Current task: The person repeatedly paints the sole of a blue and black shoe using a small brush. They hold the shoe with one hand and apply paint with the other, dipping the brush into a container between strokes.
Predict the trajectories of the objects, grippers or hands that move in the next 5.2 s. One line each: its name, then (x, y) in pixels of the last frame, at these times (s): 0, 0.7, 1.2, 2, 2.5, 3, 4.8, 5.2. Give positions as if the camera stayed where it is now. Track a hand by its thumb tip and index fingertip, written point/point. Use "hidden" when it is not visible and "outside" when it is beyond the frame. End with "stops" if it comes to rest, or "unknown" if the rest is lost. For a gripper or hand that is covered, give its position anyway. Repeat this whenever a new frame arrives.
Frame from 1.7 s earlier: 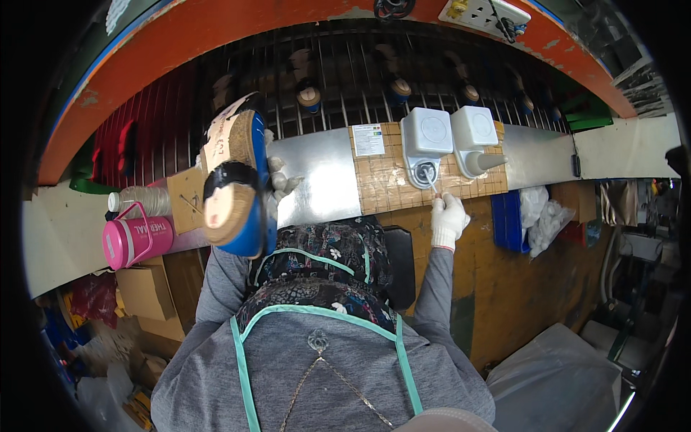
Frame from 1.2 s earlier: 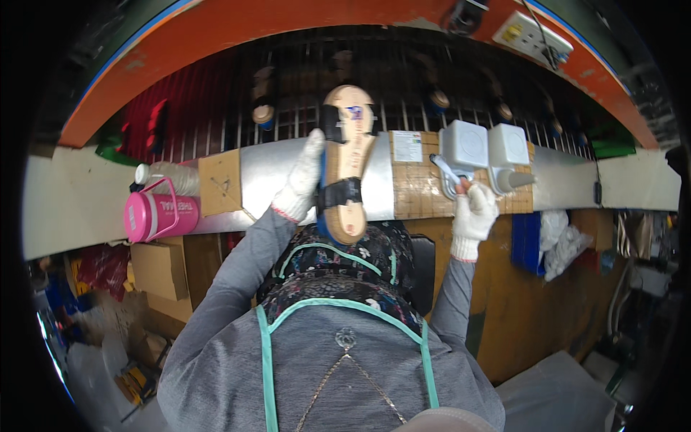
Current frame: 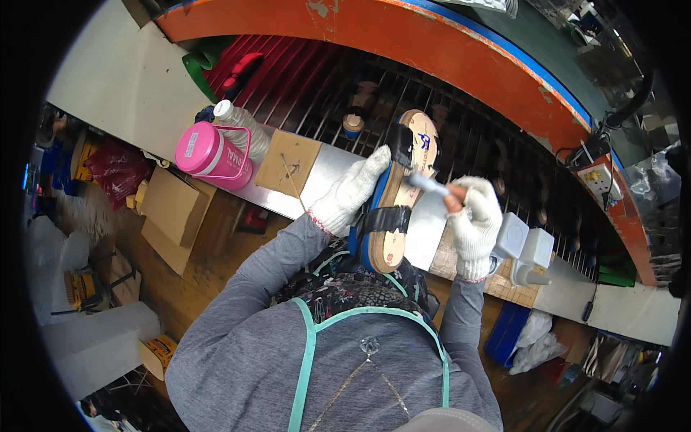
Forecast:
small white brush: (432, 186) (423, 162) (413, 189) (422, 205) (415, 230) (404, 205) (392, 140) (439, 176)
black-strapped sandal on blue last: (396, 191) (374, 178) (379, 164) (395, 175) (375, 185) (361, 185) (352, 167) (314, 114)
left hand: (383, 145)/(405, 157) (371, 142)/(392, 153) (373, 125)/(389, 134) (389, 131)/(400, 144) (366, 142)/(380, 151) (359, 146)/(367, 150) (321, 144)/(365, 148) (302, 126)/(327, 123)
right hand: (443, 198)/(449, 187) (435, 186)/(443, 178) (427, 205)/(433, 196) (436, 217)/(441, 208) (428, 242)/(429, 235) (421, 221)/(428, 210) (415, 161)/(418, 162) (439, 190)/(441, 191)

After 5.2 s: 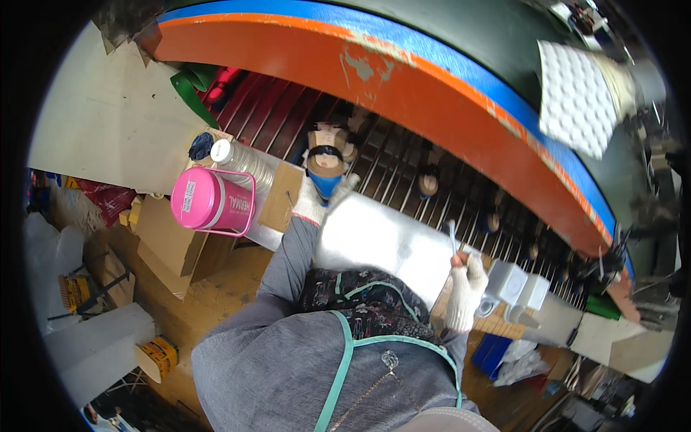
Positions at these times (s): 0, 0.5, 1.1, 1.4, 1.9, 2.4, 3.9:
small white brush: (453, 240) (458, 230) (448, 279) (462, 312) (465, 295) (476, 310) (490, 310)
black-strapped sandal on blue last: (326, 157) (292, 130) (261, 108) stops
black-strapped sandal on blue last: (357, 150) (357, 150) (347, 125) (362, 170) (421, 299) (479, 377) (474, 343)
left hand: (310, 159)/(336, 158) (269, 98)/(281, 90) (352, 144)/(328, 102) (339, 139)/(340, 130) (335, 237)/(377, 238) (350, 264)/(411, 248) (446, 291)/(457, 270)
right hand: (452, 256)/(453, 254) (459, 247)/(459, 245) (449, 299)/(449, 296) (458, 325)/(460, 327) (462, 308)/(466, 308) (469, 315)/(471, 314) (486, 323)/(492, 324)

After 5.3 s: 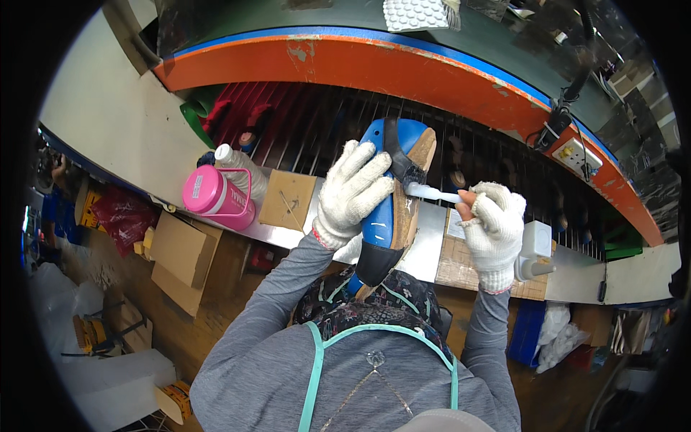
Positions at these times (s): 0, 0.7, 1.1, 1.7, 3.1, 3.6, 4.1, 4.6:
small white brush: (434, 194) (444, 170) (415, 205) (407, 174) (406, 188) (397, 224) (402, 224) (408, 206)
black-strapped sandal on blue last: (391, 203) (390, 195) (373, 187) (365, 185) (365, 187) (356, 191) (361, 190) (364, 192)
left hand: (384, 195)/(389, 184) (386, 186)/(387, 171) (367, 181)/(366, 169) (359, 177)/(363, 168) (360, 180)/(361, 171) (354, 182)/(349, 167) (361, 179)/(348, 158) (363, 181)/(355, 158)
right hand: (458, 210)/(465, 196) (464, 185)/(468, 175) (430, 222)/(433, 214) (431, 193)/(438, 182) (429, 204)/(432, 196) (411, 238)/(414, 232) (411, 247)/(408, 247) (417, 226)/(420, 221)

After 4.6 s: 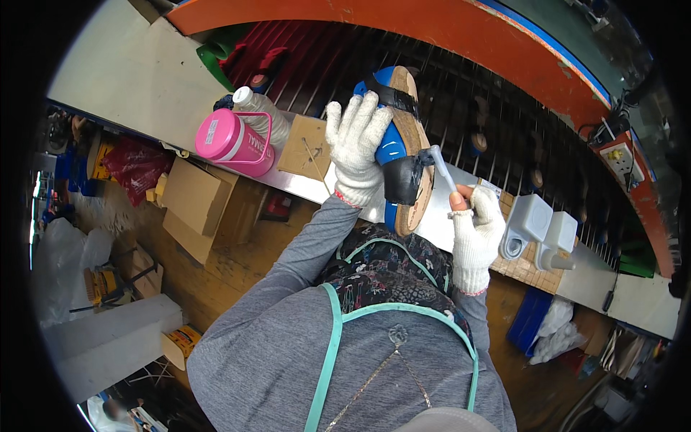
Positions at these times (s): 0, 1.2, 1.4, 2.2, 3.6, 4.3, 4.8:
small white brush: (444, 172) (448, 182) (447, 183) (466, 160) (504, 262) (466, 178) (458, 137)
black-strapped sandal on blue last: (397, 149) (408, 149) (416, 157) (445, 173) (388, 150) (439, 175) (415, 168)
left hand: (397, 137)/(391, 111) (388, 139)/(396, 110) (404, 151)/(405, 119) (425, 231)/(448, 203) (355, 110)/(418, 131) (433, 147)/(443, 156) (413, 143)/(422, 146)
right hand: (451, 196)/(455, 190) (455, 204)/(460, 196) (454, 203)/(459, 194) (476, 176)/(481, 163) (501, 276)/(497, 274) (473, 201)/(482, 188) (471, 159)/(478, 148)

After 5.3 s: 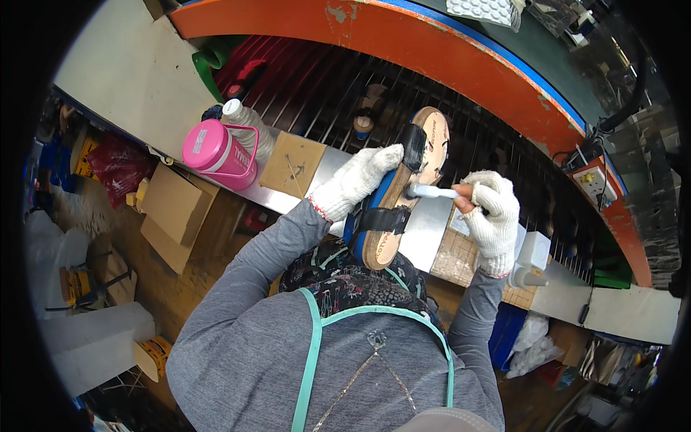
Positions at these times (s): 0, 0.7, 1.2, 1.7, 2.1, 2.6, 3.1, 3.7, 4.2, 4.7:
small white brush: (434, 192) (431, 179) (415, 197) (421, 200) (410, 219) (407, 212) (408, 201) (391, 204) (386, 210) (423, 173)
black-strapped sandal on blue last: (402, 188) (393, 188) (389, 174) (389, 168) (368, 171) (369, 176) (372, 195) (381, 235) (377, 161) (396, 157)
left hand: (401, 147)/(414, 160) (385, 148)/(403, 161) (384, 133)/(396, 147) (381, 124)/(391, 138) (363, 132)/(366, 138) (365, 128)/(371, 139) (397, 219)/(424, 197) (389, 194)/(420, 213) (353, 120)/(387, 132) (383, 147)/(398, 152)
right hand: (453, 205)/(457, 188) (442, 201)/(451, 194) (427, 213)/(434, 205) (432, 212)/(437, 203) (424, 234)/(427, 227) (421, 225)/(428, 213) (423, 207)/(425, 193) (414, 203)/(411, 188) (411, 223)/(419, 219) (433, 188)/(443, 185)

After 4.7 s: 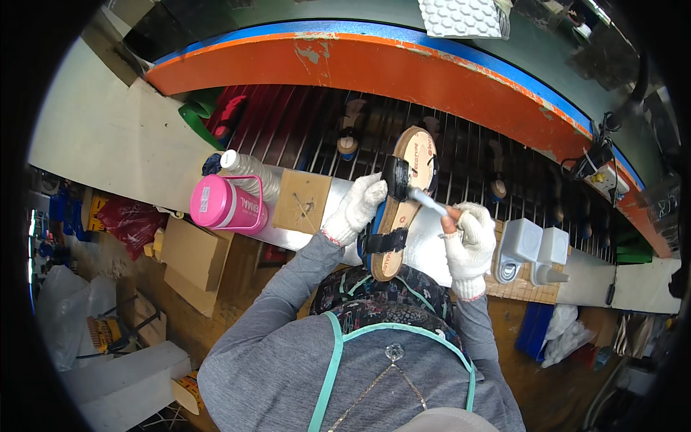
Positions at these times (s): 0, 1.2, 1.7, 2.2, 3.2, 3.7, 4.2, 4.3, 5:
small white brush: (430, 203) (398, 156) (399, 157) (400, 158) (503, 280) (502, 278) (467, 230) (457, 215) (442, 167)
black-strapped sandal on blue last: (398, 203) (314, 145) (290, 136) (268, 128) stops
black-strapped sandal on blue last: (350, 135) hidden hidden (370, 161) (330, 151) (410, 229) (427, 234) (418, 234) (386, 192)
left hand: (385, 187)/(402, 181) (305, 144)/(327, 136) (257, 119)/(268, 120) (307, 125)/(317, 123) (348, 197)/(341, 136) (420, 228)/(416, 189) (423, 214)/(422, 202) (415, 219)/(413, 205) (386, 183)/(388, 176)
right hand: (442, 217)/(451, 212) (404, 172)/(402, 174) (333, 153)/(339, 148) (389, 167)/(394, 161) (501, 293)/(503, 295) (497, 288)/(497, 288) (470, 253)/(477, 243) (462, 239)/(468, 229) (459, 186)/(468, 174)

